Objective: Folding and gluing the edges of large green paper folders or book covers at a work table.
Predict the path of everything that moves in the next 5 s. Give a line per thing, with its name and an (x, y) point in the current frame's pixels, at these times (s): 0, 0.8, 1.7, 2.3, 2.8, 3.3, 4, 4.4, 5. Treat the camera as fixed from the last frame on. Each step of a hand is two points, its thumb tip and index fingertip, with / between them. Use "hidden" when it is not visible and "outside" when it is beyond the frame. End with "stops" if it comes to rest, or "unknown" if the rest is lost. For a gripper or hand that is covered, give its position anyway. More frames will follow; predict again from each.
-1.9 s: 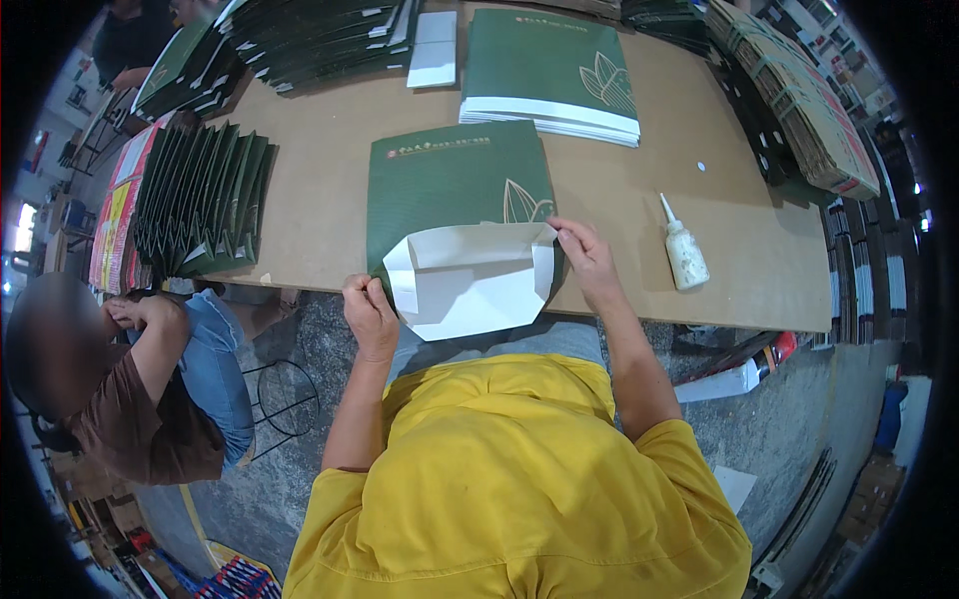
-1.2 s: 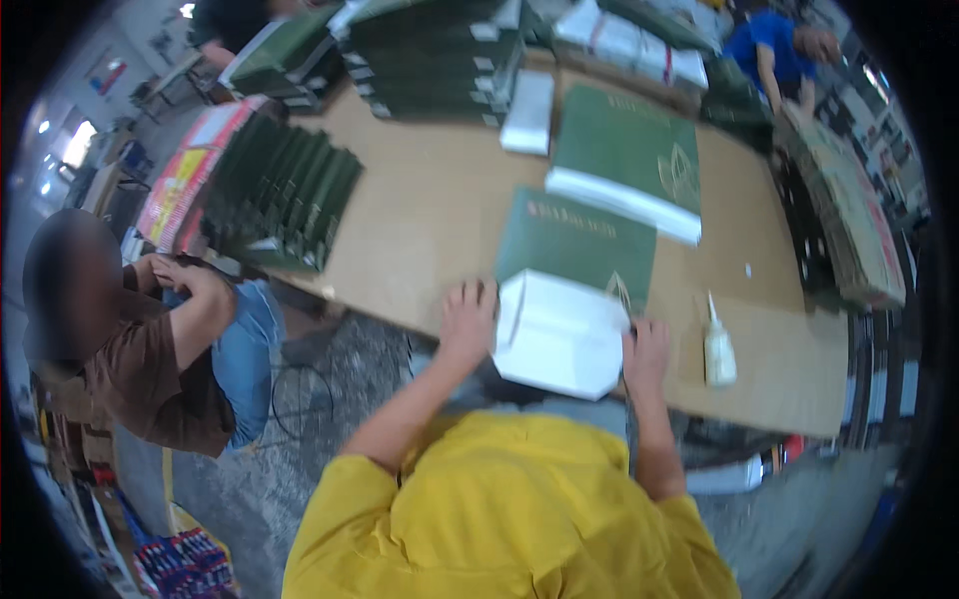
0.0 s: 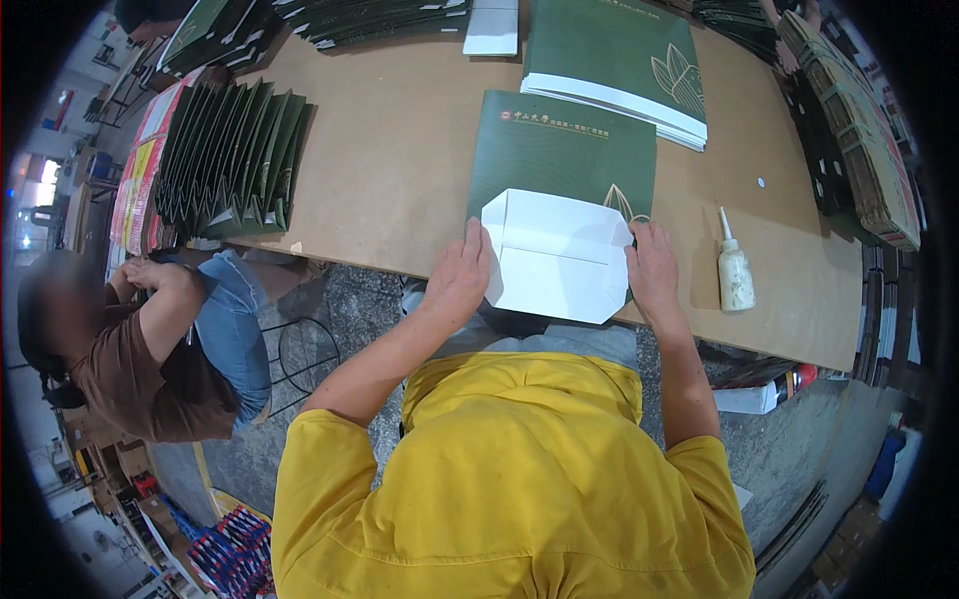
white glue bottle: (734, 276) (734, 276) (734, 276) (734, 276) (734, 276) (734, 276) (734, 276) (731, 275) (598, 247)
left hand: (468, 265)/(478, 226) (474, 249)/(491, 227) (467, 287)/(475, 263) (476, 278)/(483, 256) (499, 273)/(493, 263) (549, 252)/(548, 217) (516, 247)/(514, 195) (464, 242)/(469, 222) (473, 220)/(473, 212)
right hand: (631, 248)/(632, 227) (626, 266)/(616, 251) (611, 314)/(616, 277) (615, 300)/(615, 281) (619, 287)/(620, 279) (568, 244)/(583, 227) (587, 234)/(619, 196) (708, 296)/(749, 276) (596, 267)/(625, 220)

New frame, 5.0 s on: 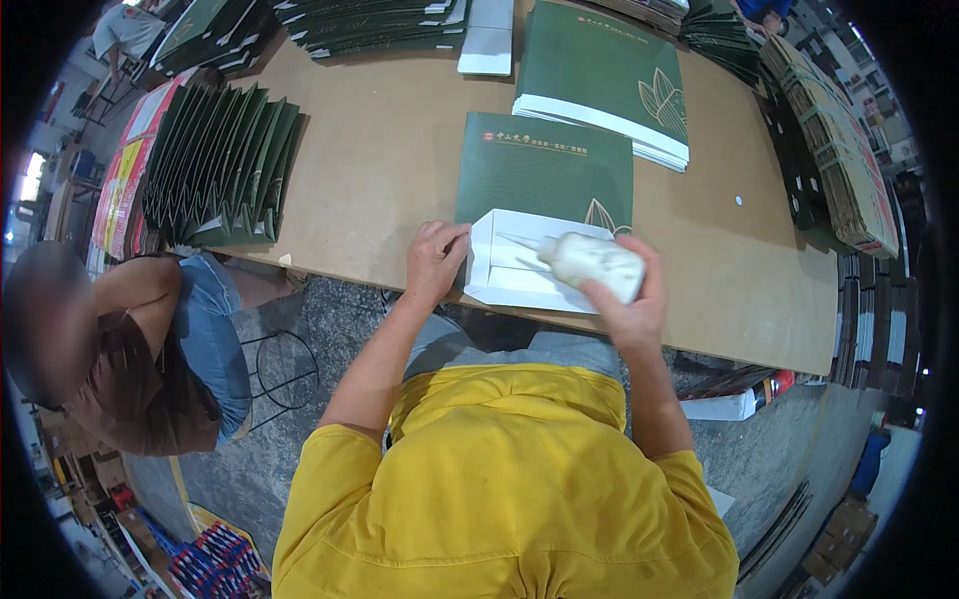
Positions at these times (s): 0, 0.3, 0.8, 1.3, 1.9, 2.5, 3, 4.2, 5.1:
white glue bottle: (593, 265) (524, 258) (526, 258) (683, 289) (657, 295) (573, 294) (511, 293) (574, 324) (665, 335)
left hand: (465, 236)/(465, 228) (467, 236)/(468, 229) (467, 235)/(467, 227) (460, 236)/(461, 229) (459, 235)/(459, 228) (457, 286)/(468, 257) (460, 288)/(473, 258) (455, 288)/(467, 257) (445, 286)/(459, 255)
right hand: (587, 284)/(615, 239) (529, 276)/(532, 240) (531, 276)/(530, 245) (670, 298)/(705, 278) (651, 302)/(675, 284) (570, 307)/(597, 263) (522, 302)/(530, 265) (576, 333)/(590, 301) (658, 342)/(683, 317)

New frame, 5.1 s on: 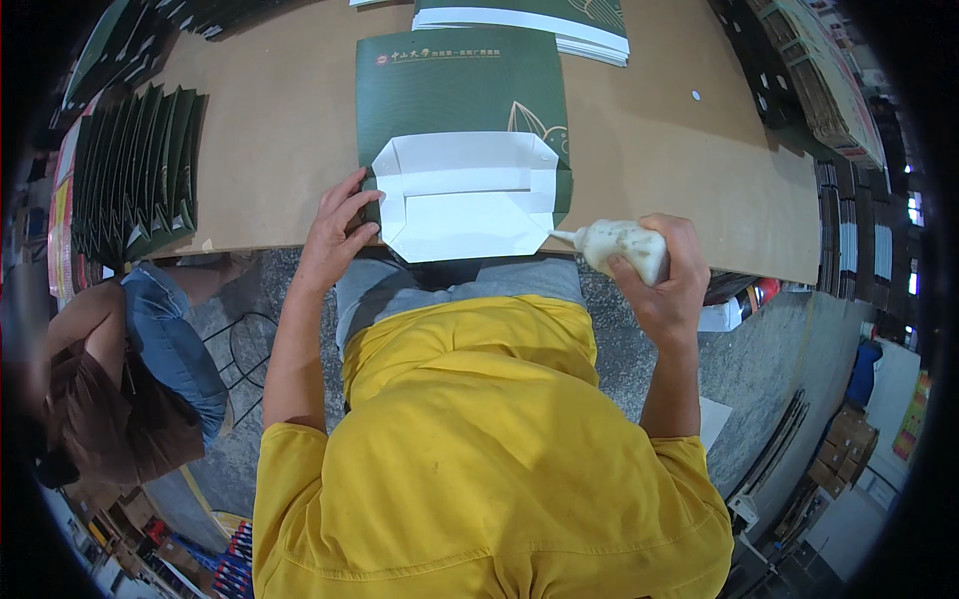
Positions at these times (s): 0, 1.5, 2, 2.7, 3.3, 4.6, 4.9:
white glue bottle: (620, 249) (682, 189) stops
left hand: (370, 229)/(378, 193) (363, 188)/(369, 158) (361, 189)/(371, 156) (395, 232)/(390, 194) (416, 206)/(393, 197) (451, 209)/(397, 190) (456, 209)/(399, 191)
right hand: (616, 257)/(641, 225) (674, 203)/(686, 199) (573, 186)/(575, 149) (536, 242)/(552, 180) (515, 203)/(548, 185) (500, 179)/(535, 175) (497, 189)/(529, 172)

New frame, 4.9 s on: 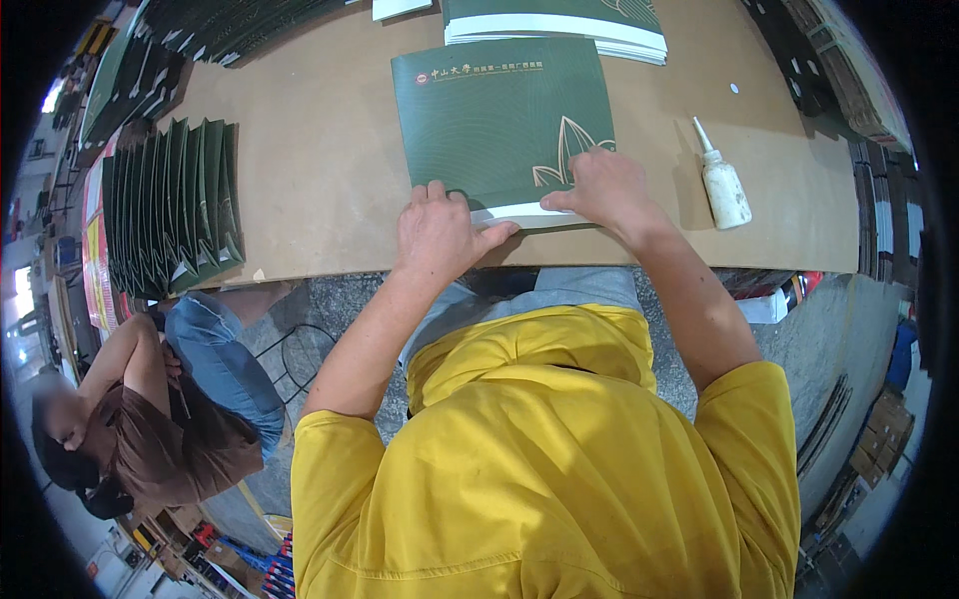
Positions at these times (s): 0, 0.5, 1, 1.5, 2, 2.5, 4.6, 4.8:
green paper bag with gold leaf print: (506, 135) (505, 139) (512, 129) (487, 131) (289, 162) (232, 183) stops
green paper bag with gold leaf print: (553, 15) (553, 15) (553, 15) (553, 15) (553, 15) (553, 15) (502, 179) (516, 189)
left hand: (510, 227)/(450, 211) (509, 211)/(454, 200) (516, 211)/(471, 197) (285, 150)/(257, 142) (210, 185)/(203, 159) (227, 194)/(209, 171) (395, 69)/(398, 74) (395, 98)/(379, 94)
right hand: (549, 204)/(577, 183) (555, 170)/(604, 182) (591, 193)/(613, 153) (570, 191)/(603, 153) (367, 185)/(383, 135) (332, 115)/(351, 88) (554, 214)/(591, 144) (549, 217)/(579, 150)

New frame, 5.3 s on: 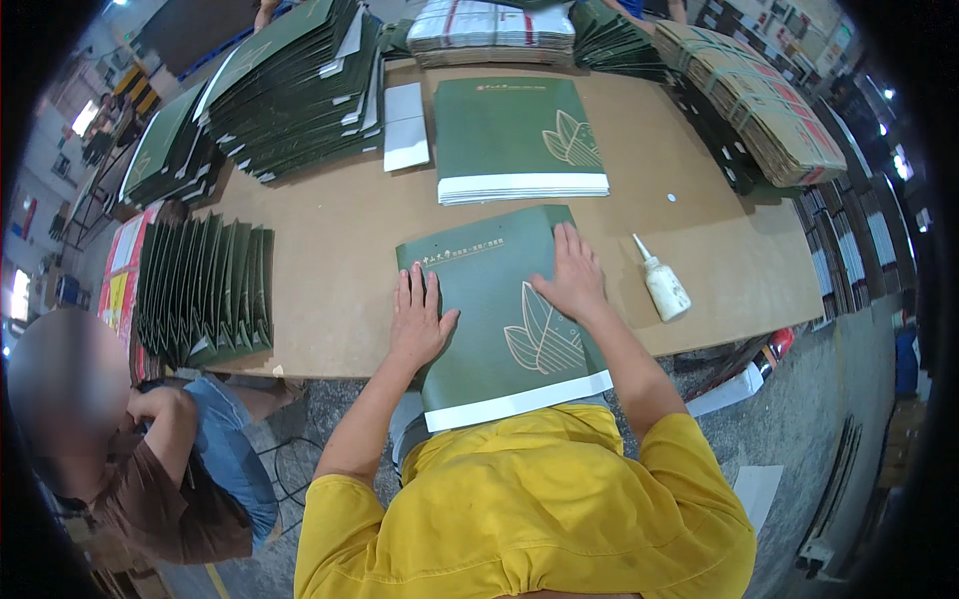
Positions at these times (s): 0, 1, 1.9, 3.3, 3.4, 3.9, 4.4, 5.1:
green paper bag with gold leaf print: (502, 316) (495, 313) (506, 299) (513, 307) (518, 300) (515, 307) (515, 293) (542, 272)
left hand: (454, 312)/(428, 274) (464, 378)/(427, 339) (434, 270)/(430, 275) (469, 254)/(447, 219) (458, 280)/(439, 250) (455, 334)/(452, 305) (480, 264)/(470, 240) (506, 233)/(474, 204)
right hand: (533, 277)/(561, 227) (523, 277)/(558, 240) (564, 236)/(571, 246) (541, 331)/(567, 287) (546, 325)/(572, 282) (545, 333)/(568, 287) (534, 264)/(550, 227) (562, 271)/(576, 235)

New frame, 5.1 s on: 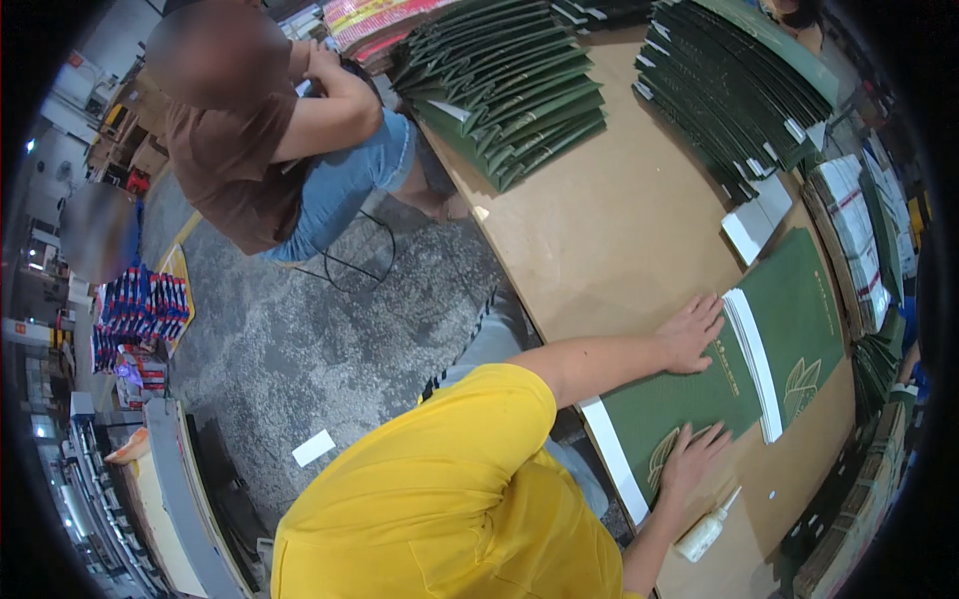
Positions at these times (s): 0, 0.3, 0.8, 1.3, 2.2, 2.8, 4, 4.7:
left hand: (707, 362)/(719, 317) (705, 362)/(719, 318) (629, 418)/(654, 364) (626, 407)/(648, 358) (688, 436)/(710, 442) (618, 402)/(648, 360) (581, 360)/(616, 364) (579, 367)/(610, 367)
right hand: (688, 427)/(721, 423) (657, 454)/(695, 448) (659, 448)/(697, 445) (656, 442)/(696, 440) unknown

